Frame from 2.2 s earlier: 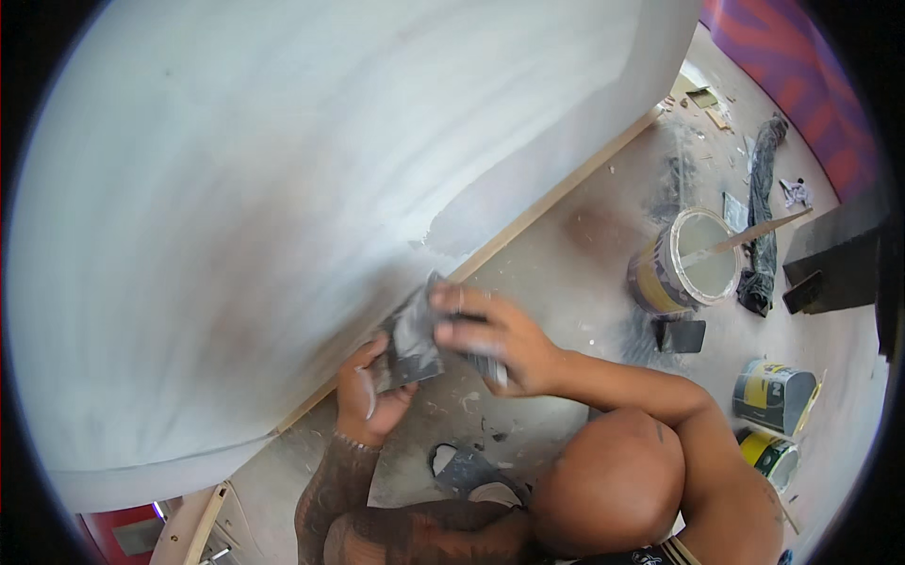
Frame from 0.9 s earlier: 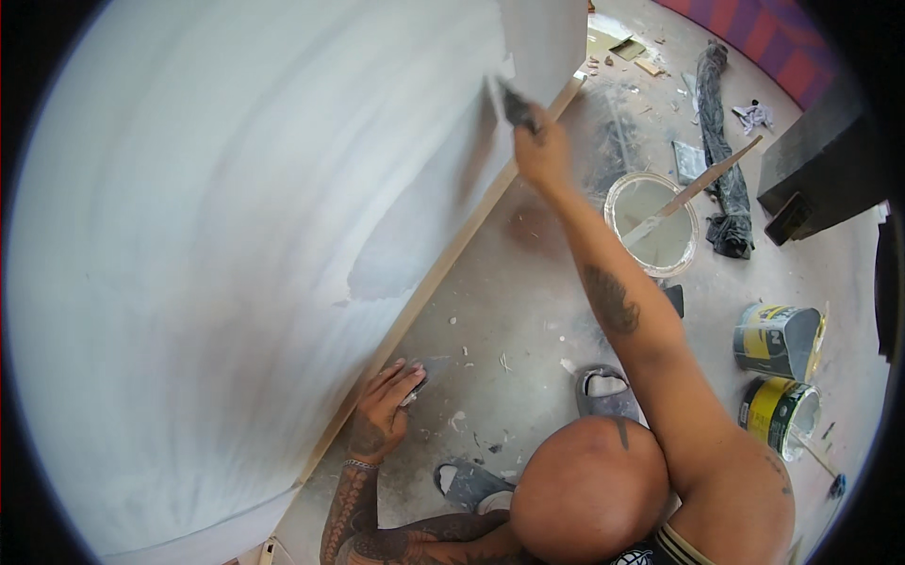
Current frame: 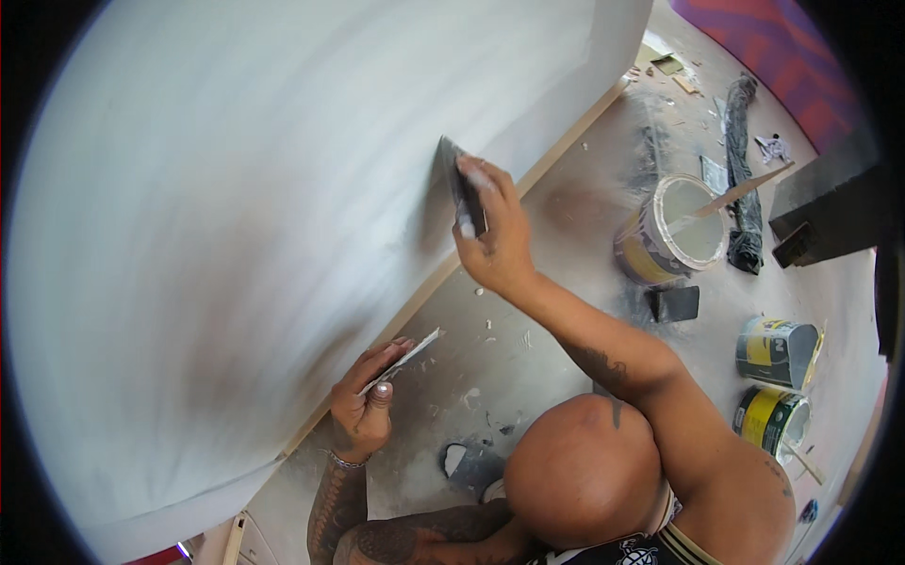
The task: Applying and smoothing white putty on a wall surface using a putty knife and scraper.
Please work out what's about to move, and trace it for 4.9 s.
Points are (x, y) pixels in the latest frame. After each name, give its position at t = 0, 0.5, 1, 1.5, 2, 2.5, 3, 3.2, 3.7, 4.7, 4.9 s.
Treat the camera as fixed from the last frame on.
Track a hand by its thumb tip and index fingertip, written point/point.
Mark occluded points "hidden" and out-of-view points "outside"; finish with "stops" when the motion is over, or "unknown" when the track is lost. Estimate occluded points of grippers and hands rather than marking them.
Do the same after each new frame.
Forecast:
putty-covered metal scraper: (402, 360) (365, 362) (426, 310) (482, 330) (457, 350) (432, 361) (378, 377) (375, 366) (423, 345) (401, 356) (386, 365)
dark metal putty knife: (461, 185) (413, 293) (512, 301) (593, 109) (587, 103) (535, 108) (410, 246) (405, 278) (520, 262) (431, 239) (403, 307)
left hand: (393, 383)/(396, 348) (326, 385)/(335, 358) (398, 319)/(406, 293) (451, 352)/(481, 327) (437, 371)/(456, 345) (419, 376)/(435, 349) (351, 406)/(351, 373) (332, 389)/(342, 357) (390, 336)/(410, 322) (366, 356)/(382, 337) (363, 374)/(370, 359)
right hand: (468, 218)/(465, 165) (433, 315)/(402, 289) (528, 319)/(503, 288) (597, 122)/(589, 110) (578, 129)/(580, 92) (539, 141)/(543, 96) (417, 283)/(409, 236) (427, 302)/(402, 273) (539, 285)/(512, 256) (440, 270)/(430, 223) (435, 327)/(400, 296)

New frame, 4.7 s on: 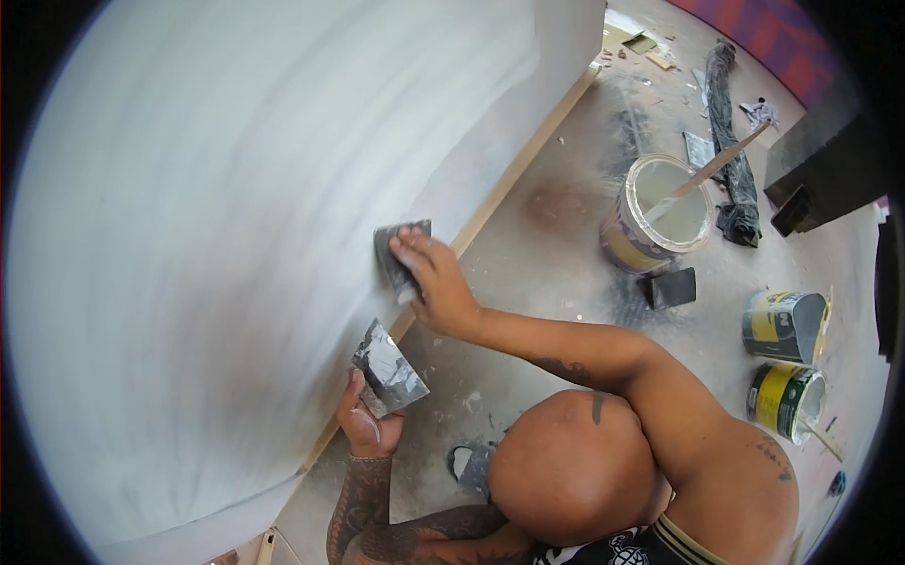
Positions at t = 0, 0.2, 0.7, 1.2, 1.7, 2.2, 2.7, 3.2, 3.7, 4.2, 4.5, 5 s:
putty-covered metal scraper: (387, 369) (380, 378) (401, 356) (487, 303) (578, 239) (637, 247) (635, 256) (642, 256) (623, 236) (674, 216) (668, 208) (699, 176)
dark metal putty knife: (403, 257) (387, 323) (573, 363) (703, 317) (756, 285) (717, 239) (758, 267) (719, 285) (780, 277) hidden (822, 345) (802, 245)
wooden stirring stick: (708, 171) (708, 171) (708, 171) (708, 171) (708, 171) (708, 168) (749, 208) (743, 215) (785, 202) (849, 200) (797, 280) (805, 167)
black rectangular scraper: (672, 288) (672, 288) (672, 288) (664, 288) (738, 244) (750, 240) stops
left hand: (355, 371)/(369, 352) (358, 389)/(365, 374) (372, 358)/(385, 342) (455, 272)/(470, 273) (550, 222)/(562, 215) (618, 221)/(624, 206) (626, 237)/(619, 250) (628, 234)/(627, 245) (607, 208)/(616, 202) (655, 189)/(663, 194) (648, 181)/(660, 186) (676, 192)/(692, 167)
right hand: (417, 285)/(398, 243) (420, 339)/(382, 314) (600, 372)/(567, 356) (702, 270)/(703, 269) (762, 239)/(770, 237) (697, 174)/(697, 172) (727, 220)/(720, 202) (721, 217)/(713, 221) (784, 195)/(774, 188) unknown

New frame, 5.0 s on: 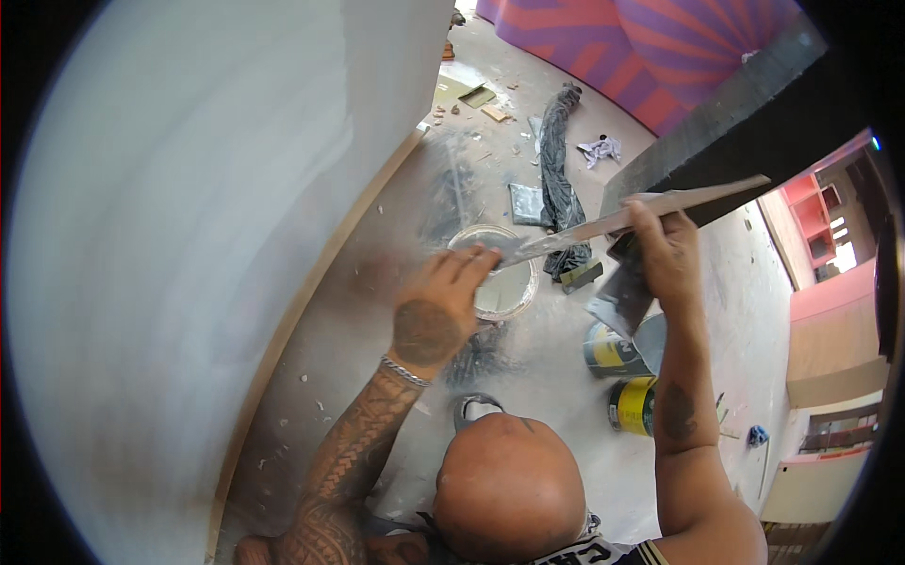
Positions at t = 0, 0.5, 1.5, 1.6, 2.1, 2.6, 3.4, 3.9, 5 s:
putty-covered metal scraper: (498, 254) (409, 265) (415, 251) (397, 260) (322, 408) (309, 416) (242, 432) (265, 457) (272, 452)
dark metal putty knife: (622, 297) (559, 342) (488, 373) (461, 355) (396, 299) (352, 410) (362, 285) (326, 174) (264, 272)
wooden stirring stick: (629, 218) (602, 249) stops
left hand: (474, 273)/(490, 247) (376, 257)/(399, 247) (392, 273)/(397, 261) (386, 288)/(388, 253) (302, 450)/(309, 432) (280, 402)/(307, 381) (216, 427)/(231, 409) (238, 457)/(248, 444) (242, 454)/(249, 435)
right hand: (636, 205)/(628, 209) (559, 283)/(551, 295) (502, 363)/(488, 363) (476, 342)/(460, 346) (409, 285)/(367, 280) (394, 429)/(337, 447) (383, 299)/(348, 291) (330, 202)/(339, 161) (280, 300)/(264, 259)

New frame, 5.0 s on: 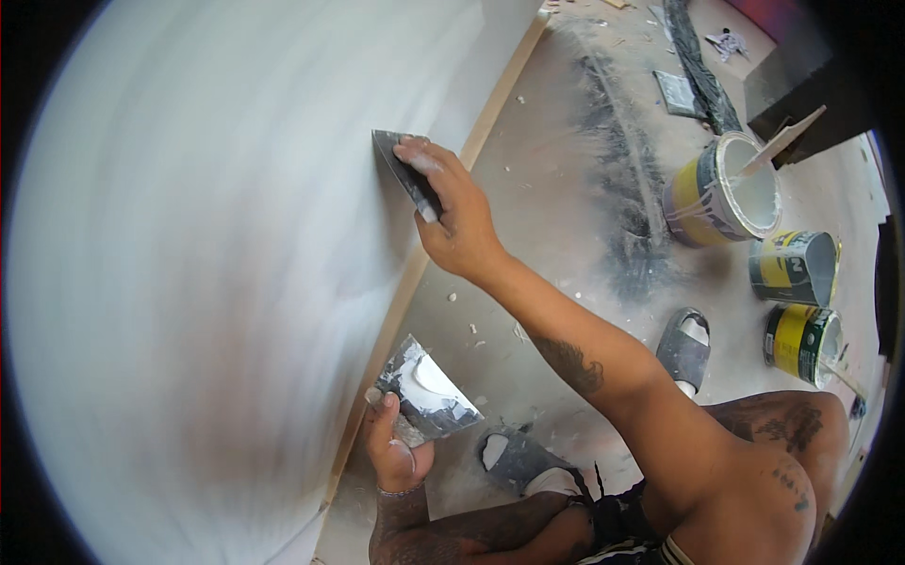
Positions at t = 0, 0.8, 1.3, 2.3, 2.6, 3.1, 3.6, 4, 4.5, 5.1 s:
putty-covered metal scraper: (424, 391) (400, 390) (410, 388) (398, 394) (381, 398) (390, 381) (446, 351) (440, 373) (452, 367) (436, 377)
dark metal putty knife: (404, 171) (417, 357) (515, 61) (395, 276) (382, 321) (461, 315) (499, 228) (491, 53) (506, 43) (442, 173)
left hand: (387, 399)/(396, 373) (370, 403)/(371, 383) (381, 394)/(384, 368) (371, 406)/(371, 379) (360, 414)/(358, 391) (359, 395)/(362, 373) (427, 374)/(448, 356) (438, 385)/(439, 363) (448, 384)/(450, 362) (420, 396)/(423, 374)
right hand: (429, 203)/(403, 154) (445, 375)/(401, 361) (521, 81)/(512, 50) (411, 302)/(391, 265) (404, 347)/(374, 320) (479, 333)/(446, 309) (524, 219)/(507, 219) (489, 76)/(489, 47) (518, 69)/(506, 42) (462, 198)/(440, 160)

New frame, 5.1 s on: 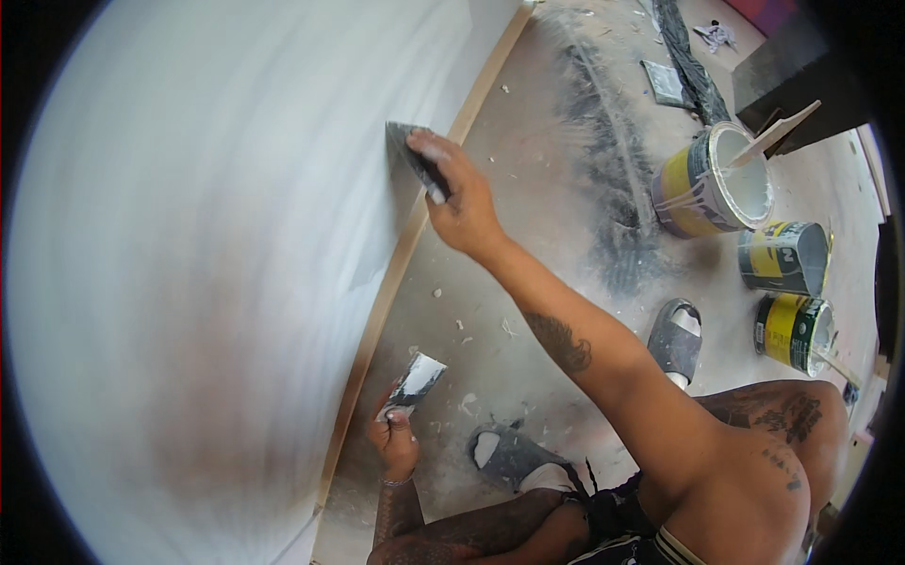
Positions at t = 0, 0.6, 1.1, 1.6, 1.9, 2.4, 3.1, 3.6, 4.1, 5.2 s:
putty-covered metal scraper: (413, 386) (358, 421) (369, 382) (404, 395) (399, 393) (377, 404) (363, 392) (412, 351) (412, 383) (397, 384)
dark metal putty knife: (416, 158) (355, 317) (426, 362) (484, 21) (430, 115) (378, 282) (415, 363) (481, 253) (464, 60) (422, 175)
left hand: (397, 408)/(399, 383) (329, 440)/(331, 415) (340, 392)/(342, 374) (376, 397)/(378, 374) (370, 397)/(374, 375) (348, 411)/(349, 386) (343, 398)/(349, 378) (386, 377)/(406, 354) (412, 393)/(412, 369) (395, 404)/(391, 381)
right hand: (437, 187)/(414, 144) (371, 350)/(348, 309) (472, 370)/(418, 369) (494, 51)/(481, 12) (448, 151)/(431, 102) (394, 308)/(376, 268) (466, 370)/(414, 365) (506, 249)/(485, 243) (467, 87)/(466, 55) (439, 202)/(423, 159)

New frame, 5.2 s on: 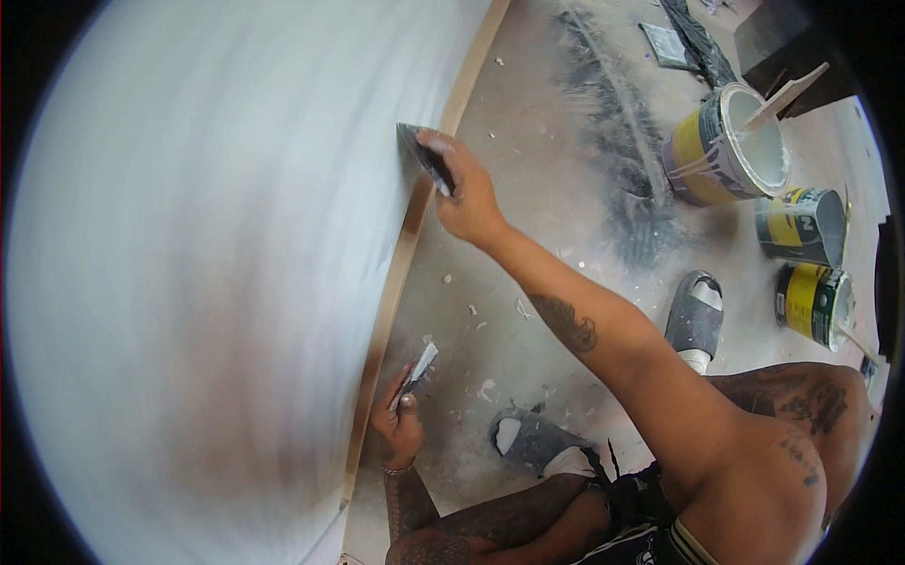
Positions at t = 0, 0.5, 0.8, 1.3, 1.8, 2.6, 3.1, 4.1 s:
putty-covered metal scraper: (416, 373) (392, 402) (391, 393) (411, 389) (413, 387) (395, 399) (406, 345) (448, 360)
dark metal putty knife: (424, 157) (386, 280) (396, 349) (496, 144) (439, 78) (405, 371) (464, 350) (495, 40)
left hand: (415, 394)/(410, 370) (365, 416)/(366, 393) (366, 406)/(370, 391) (377, 403)/(373, 372) (388, 397)/(389, 374) (368, 409)/(375, 394) (411, 380)/(411, 358) (448, 373)/(448, 344)
right hand: (444, 183)/(422, 141) (409, 309)/(385, 265) (442, 368)/(384, 352) (510, 174)/(486, 134) (457, 112)/(440, 67) (445, 378)/(394, 364) (478, 320)/(455, 329) (505, 61)/(497, 37)

